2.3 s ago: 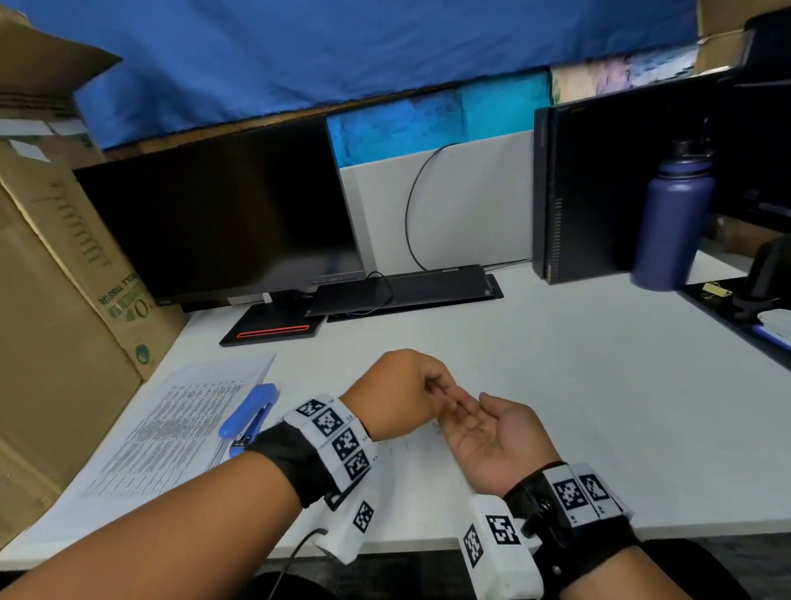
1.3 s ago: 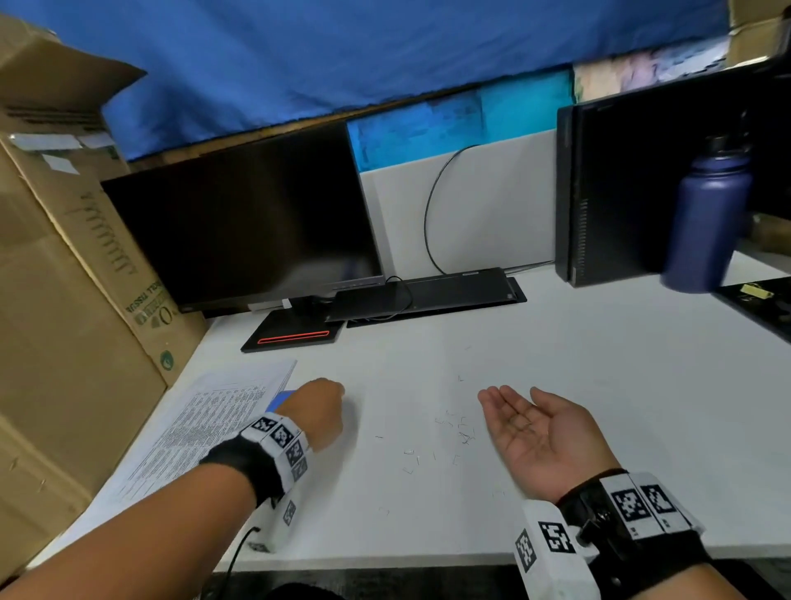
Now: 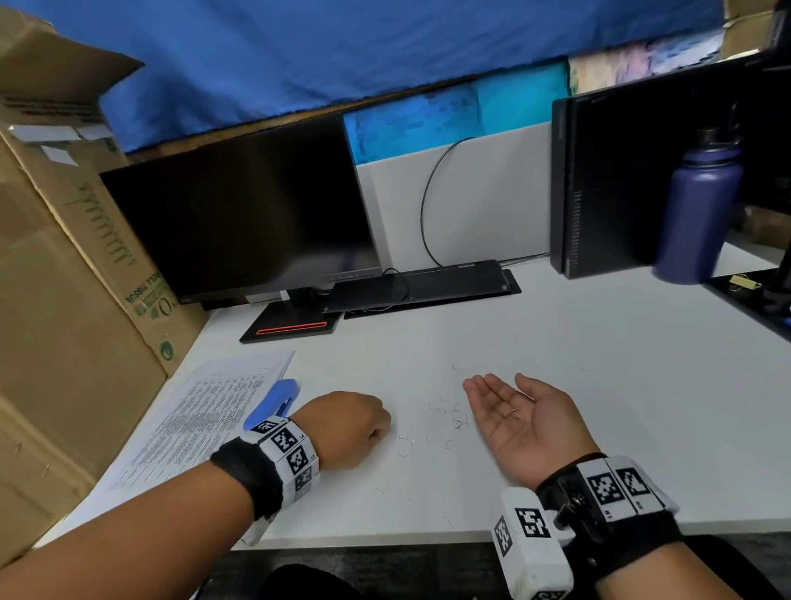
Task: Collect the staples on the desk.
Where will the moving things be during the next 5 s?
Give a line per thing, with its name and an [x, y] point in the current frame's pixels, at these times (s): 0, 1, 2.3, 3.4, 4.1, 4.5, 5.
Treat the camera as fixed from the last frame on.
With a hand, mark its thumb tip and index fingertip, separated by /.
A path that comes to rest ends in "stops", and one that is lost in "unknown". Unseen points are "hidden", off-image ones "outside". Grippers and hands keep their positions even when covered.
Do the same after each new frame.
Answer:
left hand: [369, 428]/[367, 440] [375, 451]/[369, 451] [370, 558]/[390, 522] [393, 399]/[392, 404] [325, 430]/[332, 435] stops
right hand: [507, 373]/[480, 375] [507, 373]/[479, 375] [502, 371]/[473, 372] [451, 378]/[474, 411] outside [441, 594]/outside outside

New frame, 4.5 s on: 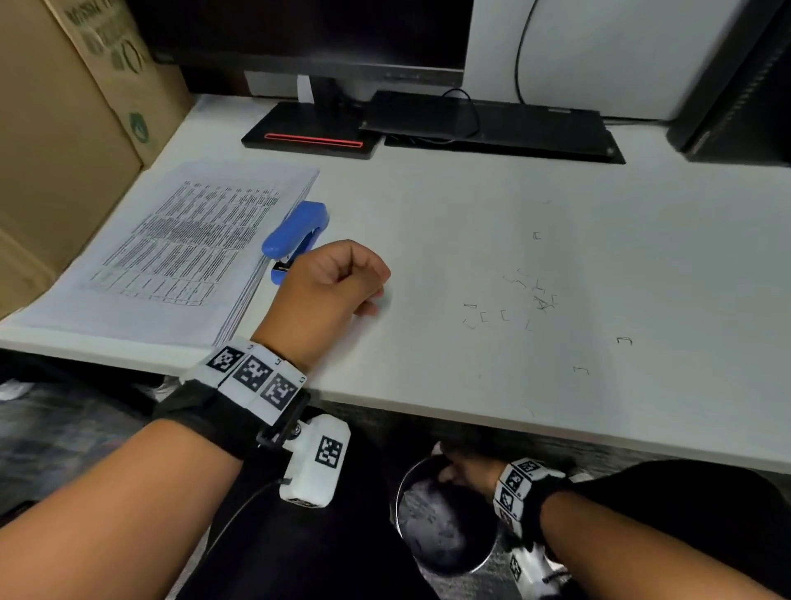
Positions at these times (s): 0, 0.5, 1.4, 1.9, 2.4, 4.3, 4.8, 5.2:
loose metal staples: [522, 303] [522, 303] [522, 303] [538, 306] [546, 309] [509, 308] stops
left hand: [373, 276]/[384, 280] [372, 279]/[386, 282] [565, 231]/[541, 217] [523, 309]/[546, 289] [516, 325]/[509, 323] [421, 302]/[427, 291] [417, 299]/[421, 279] [412, 301]/[424, 295]
right hand: [439, 447]/[439, 479] [425, 491]/[412, 506] [723, 303]/[705, 299] [707, 285]/[703, 292] [585, 306]/[583, 301] [427, 174]/[437, 168] [518, 269]/[508, 285] [636, 256]/[630, 269]

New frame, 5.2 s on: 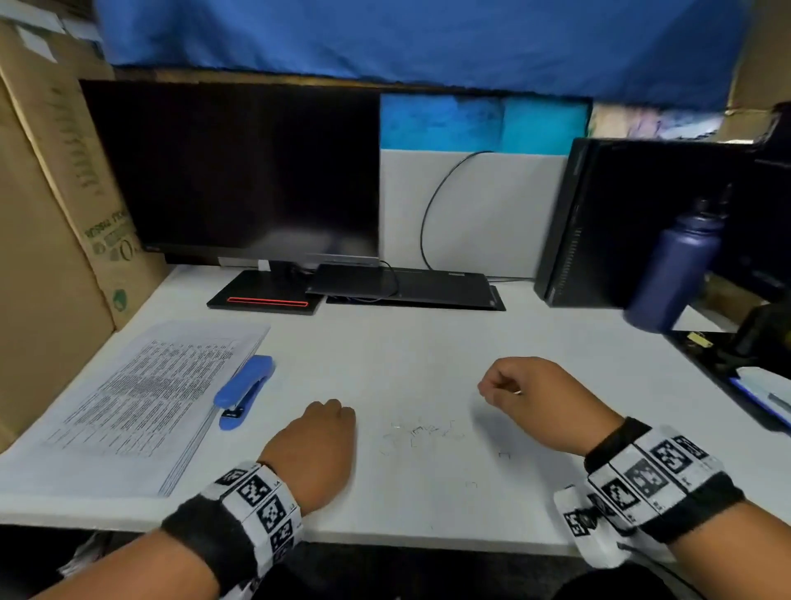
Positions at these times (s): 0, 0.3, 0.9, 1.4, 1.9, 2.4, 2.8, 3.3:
loose metal staples: [420, 434] [437, 432] [452, 438] [448, 444] [448, 444] [455, 444] [446, 443] [439, 445]
left hand: [338, 436]/[350, 429] [409, 433]/[415, 421] [427, 431]/[435, 439] [488, 414]/[485, 416] [414, 408]/[402, 412] [437, 429]/[432, 433] [438, 424]/[441, 433] [488, 398]/[492, 404]
right hand: [489, 391]/[486, 400] [501, 403]/[491, 411] [508, 404]/[500, 407] [525, 403]/[489, 414] [547, 402]/[501, 406] [554, 397]/[509, 405] [552, 401]/[505, 412] [534, 411]/[487, 418]

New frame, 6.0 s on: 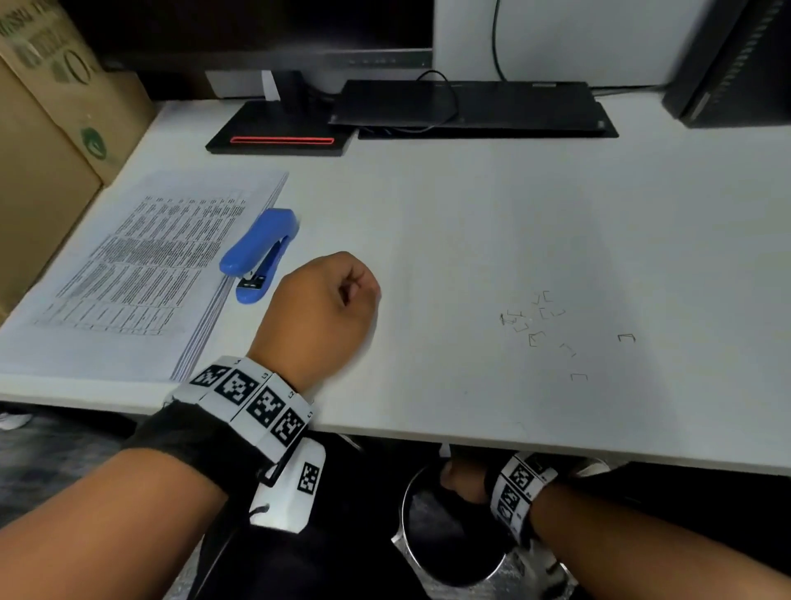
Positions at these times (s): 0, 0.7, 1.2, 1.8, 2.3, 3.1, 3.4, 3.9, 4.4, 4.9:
loose metal staples: [534, 322] [534, 322] [534, 322] [534, 322] [547, 331] [580, 350] [584, 360] [643, 394] [643, 394] [618, 377]
left hand: [365, 286]/[376, 295] [405, 333]/[415, 309] [490, 470]/[528, 466] [472, 286]/[496, 308] [532, 275]/[562, 280] [532, 363]/[521, 366] [541, 346]/[531, 356] [715, 324]/[739, 326] [504, 258]/[535, 272] [561, 330]/[581, 323]
right hand: [445, 472]/[444, 468] [586, 425]/[588, 465] [678, 331]/[673, 352] [630, 310]/[594, 315] [743, 303]/[700, 312] [717, 314]/[652, 337] [703, 323]/[633, 343] [723, 298]/[644, 298] [762, 293]/[680, 292] [765, 292]/[681, 298]

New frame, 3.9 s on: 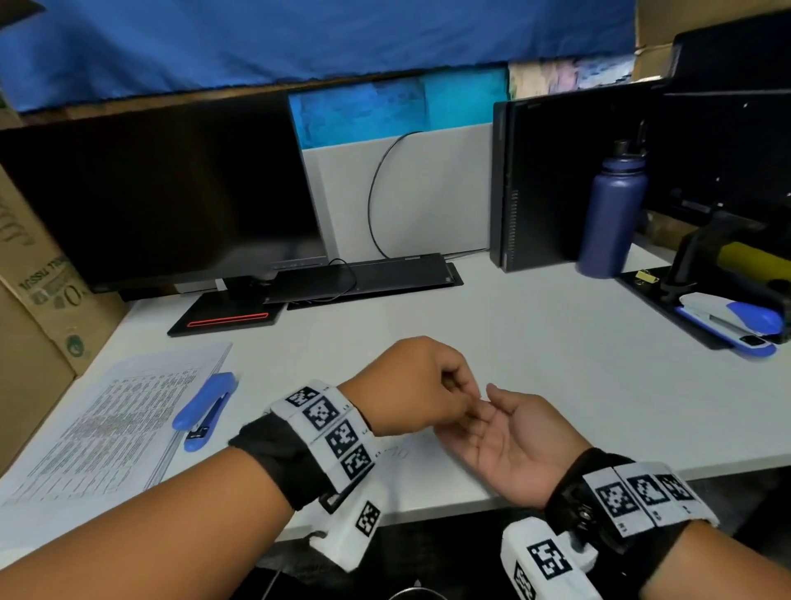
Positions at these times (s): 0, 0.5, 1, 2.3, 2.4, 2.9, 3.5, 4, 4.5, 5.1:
loose metal staples: [398, 453] [398, 453] [424, 445] hidden hidden [415, 449] [416, 449] [425, 442] [433, 446] [443, 451]
left hand: [463, 402]/[473, 401] [368, 383]/[389, 389] [415, 425]/[434, 418] [434, 455]/[433, 454] [427, 445]/[439, 450] [409, 399]/[422, 410] [388, 446]/[403, 456] [407, 437]/[421, 443] [476, 397]/[482, 402] [424, 441]/[419, 439]
right hand: [482, 386]/[441, 394] [506, 378]/[464, 386] [512, 377]/[471, 390] [517, 378]/[475, 393] [516, 378]/[474, 395] [520, 373]/[475, 395] [520, 370]/[476, 393] [519, 372]/[473, 396] [513, 374]/[468, 390] [527, 373]/[481, 385]

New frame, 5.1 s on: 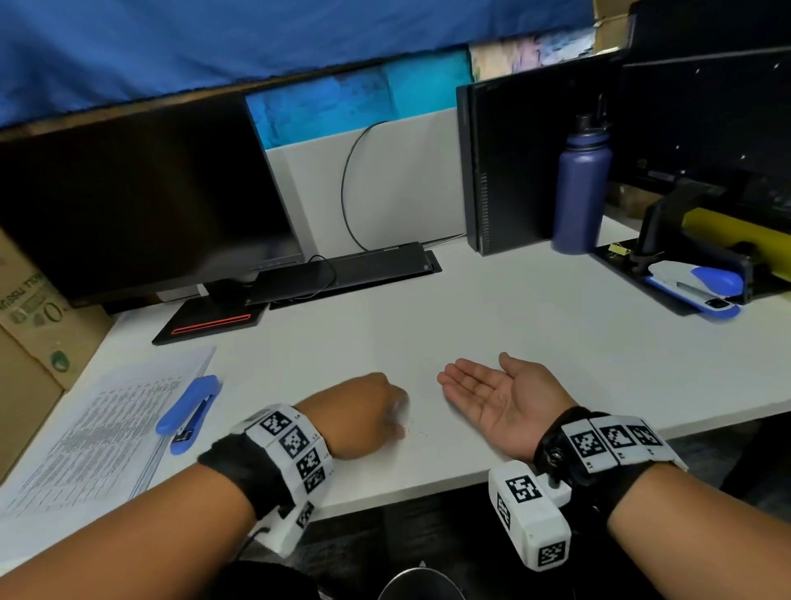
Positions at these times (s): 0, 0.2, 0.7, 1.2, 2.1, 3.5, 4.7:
loose metal staples: [418, 434] [414, 433] [404, 428] [395, 431] [377, 437] stops
left hand: [398, 426]/[395, 425] [408, 430]/[420, 428] [381, 414]/[386, 417] [464, 383]/[471, 381] [265, 416]/[272, 415] [301, 422]/[312, 416] [329, 408]/[361, 388]
right hand: [495, 353]/[452, 368] [499, 354]/[454, 373] [499, 348]/[453, 375] [486, 358]/[436, 368] [387, 593]/outside [385, 588]/outside [422, 490]/[398, 531]

